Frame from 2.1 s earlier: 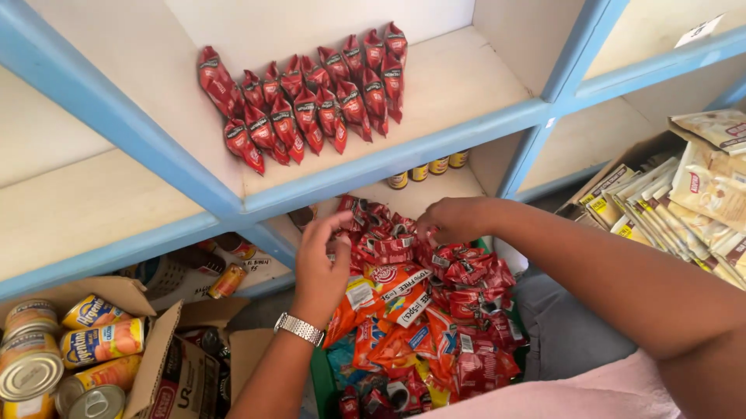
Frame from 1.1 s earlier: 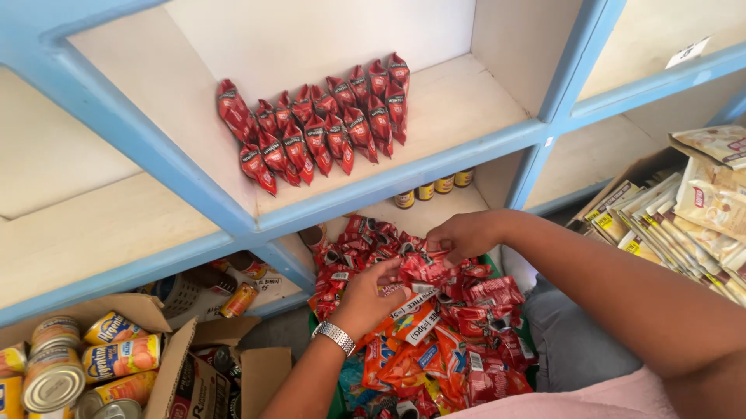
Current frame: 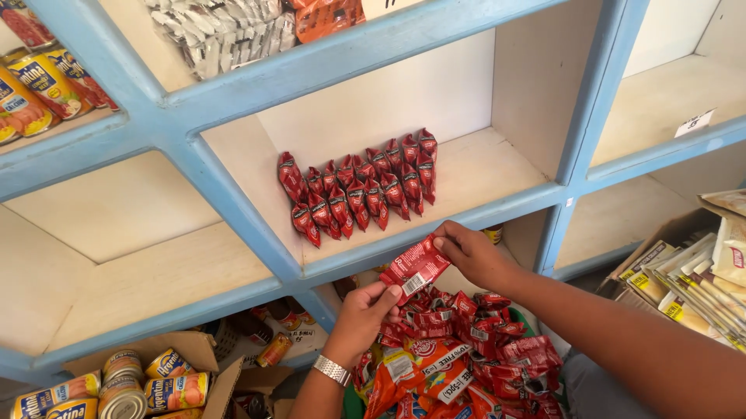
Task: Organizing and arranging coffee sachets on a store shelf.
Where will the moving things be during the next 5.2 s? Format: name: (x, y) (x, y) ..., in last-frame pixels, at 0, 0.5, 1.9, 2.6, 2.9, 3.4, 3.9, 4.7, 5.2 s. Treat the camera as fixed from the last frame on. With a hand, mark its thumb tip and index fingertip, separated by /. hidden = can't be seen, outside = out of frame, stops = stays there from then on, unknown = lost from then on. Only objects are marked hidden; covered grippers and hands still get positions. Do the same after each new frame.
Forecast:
red coffee sachet: (415, 268) (417, 262) (408, 271) (414, 280) (412, 279) (420, 279) (414, 267) (385, 251) (399, 212)
left hand: (396, 289)/(403, 301) (407, 292)/(386, 264) (386, 287)/(379, 265) (389, 297)/(382, 292) (385, 291)/(380, 282) (392, 296)/(392, 286) (397, 292)/(370, 264) (409, 288)/(365, 252) (413, 250)/(374, 205)
right hand: (435, 242)/(437, 247) (438, 236)/(439, 245) (436, 254)/(426, 245) (441, 259)/(434, 256) (439, 259)/(431, 255) (445, 256)/(436, 252) (440, 253)/(437, 239) (418, 286)/(408, 252) (425, 264)/(422, 220)

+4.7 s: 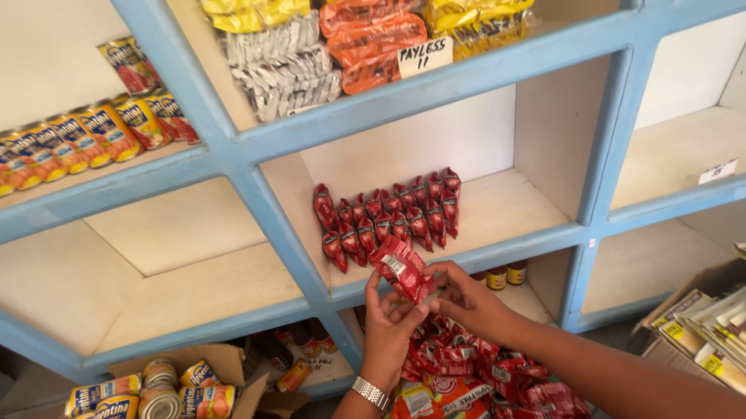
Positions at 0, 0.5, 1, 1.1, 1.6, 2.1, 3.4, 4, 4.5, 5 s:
red coffee sachet: (402, 268) (419, 230) (421, 200) (408, 193) (343, 195) (340, 202) (337, 200) (343, 193) stops
left hand: (423, 306)/(384, 271) (429, 270)/(395, 227) (414, 232)/(405, 215) (404, 226)/(396, 210) (358, 228)/(332, 205) (355, 232)/(333, 208) (356, 227)/(336, 206) (433, 236)/(438, 225) (504, 367)/(509, 345) (484, 367)/(484, 348)
right hand: (433, 305)/(424, 273) (439, 284)/(438, 242) (428, 261)/(428, 220) (419, 248)/(417, 212) (354, 216)/(351, 202) (343, 206)/(341, 207) (350, 185)/(354, 187) (436, 221)/(422, 215) (488, 318)/(471, 309) (485, 338)/(475, 330)

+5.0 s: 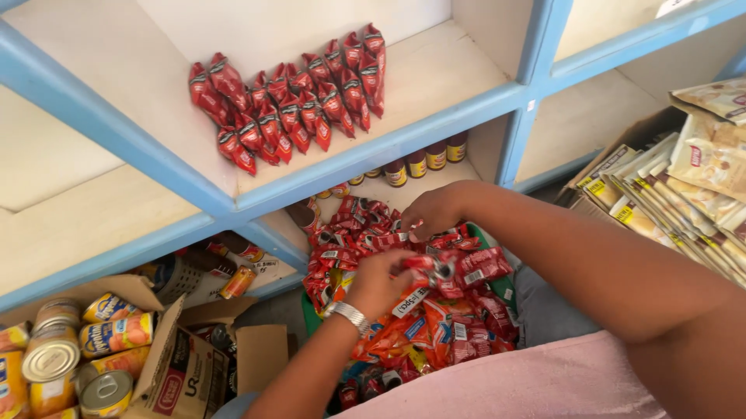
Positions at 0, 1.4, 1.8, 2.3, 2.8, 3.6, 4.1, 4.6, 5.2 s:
red coffee sachet: (427, 268) (356, 247) (331, 227) (329, 210) (331, 211) (328, 211) (330, 212) (321, 211) (315, 220)
left hand: (413, 276)/(414, 255) (328, 254)/(325, 253) (299, 234)/(302, 234) (309, 236)/(324, 246) (312, 238)/(318, 254) (315, 239)/(312, 243) (322, 243)/(309, 246) (320, 240)/(307, 221) (301, 236)/(293, 220)
right hand: (417, 245)/(408, 237) (375, 227)/(378, 223) (362, 218)/(353, 206) (358, 198)/(352, 189) (364, 199)/(352, 184) (363, 201)/(357, 194) (353, 198)/(363, 188) (342, 194)/(345, 174) (344, 208)/(340, 201)

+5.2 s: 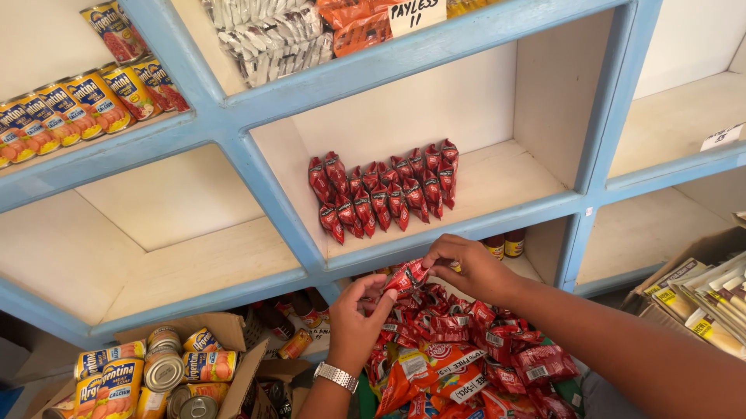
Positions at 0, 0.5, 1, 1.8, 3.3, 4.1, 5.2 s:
red coffee sachet: (406, 279) (413, 297) (412, 293) (403, 288) (410, 269) (397, 264) (423, 192)
left hand: (393, 292)/(386, 278) (394, 299)/(393, 295) (393, 297)/(390, 293) (382, 293)/(382, 289) (386, 290)/(388, 282) (390, 285)/(386, 278) (416, 220)/(411, 209)
right hand: (432, 272)/(429, 266) (429, 296)/(427, 279) (432, 289)/(431, 282) (445, 287)/(427, 283) (437, 263)/(431, 247) (433, 265)/(431, 251) (434, 223)/(438, 191)

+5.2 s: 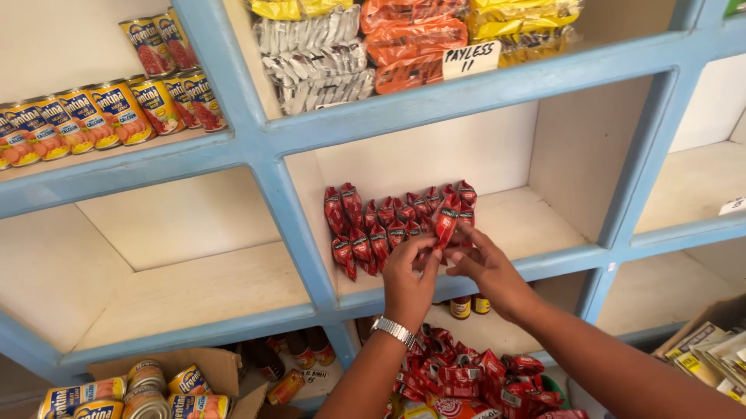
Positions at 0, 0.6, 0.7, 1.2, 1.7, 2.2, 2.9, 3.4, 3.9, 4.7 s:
red coffee sachet: (445, 222) (375, 193) (371, 191) (362, 187) (360, 196) (357, 195) (359, 194) (364, 200) stops
left hand: (436, 251)/(432, 238) (385, 227)/(378, 206) (383, 226)/(375, 203) (384, 225)/(370, 197) (388, 228)/(370, 199) (389, 227)/(367, 200) (389, 227)/(369, 196) (390, 223)/(376, 192) (444, 299)/(451, 283) outside
right hand: (453, 255)/(456, 222) (387, 213)/(391, 190) (381, 208)/(385, 188) (373, 201)/(381, 184) (374, 199)/(381, 188) (375, 195)/(376, 187) (375, 194)/(381, 185) (389, 193)/(394, 170) (445, 297)/(449, 270) (471, 414)/(453, 405)

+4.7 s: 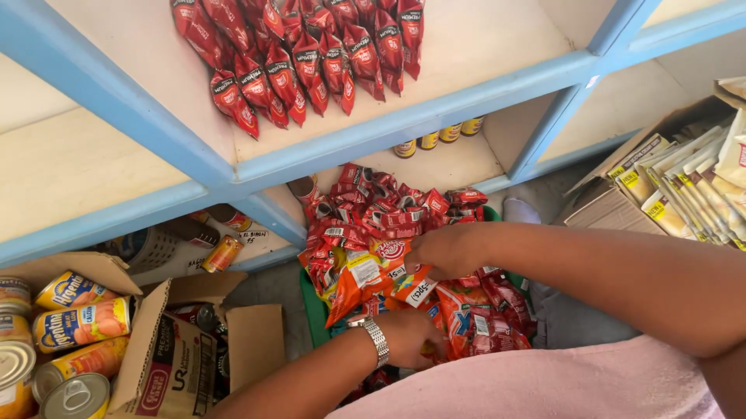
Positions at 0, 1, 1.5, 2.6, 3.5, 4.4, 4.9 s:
red coffee sachet: hidden hidden (410, 253) (401, 224) (394, 216) (391, 180) (392, 137)
left hand: (427, 366)/(438, 349) (408, 283)/(409, 235) (397, 273)/(393, 231) (376, 239)/(372, 232) (361, 227)/(355, 226) (375, 217)/(370, 204) (393, 188)/(381, 179)
right hand: (432, 281)/(412, 274) (456, 260)/(430, 223) (433, 258)/(399, 239) (428, 217)/(424, 211) (426, 204)/(420, 202) (421, 172)/(425, 164) (413, 176)/(406, 119)

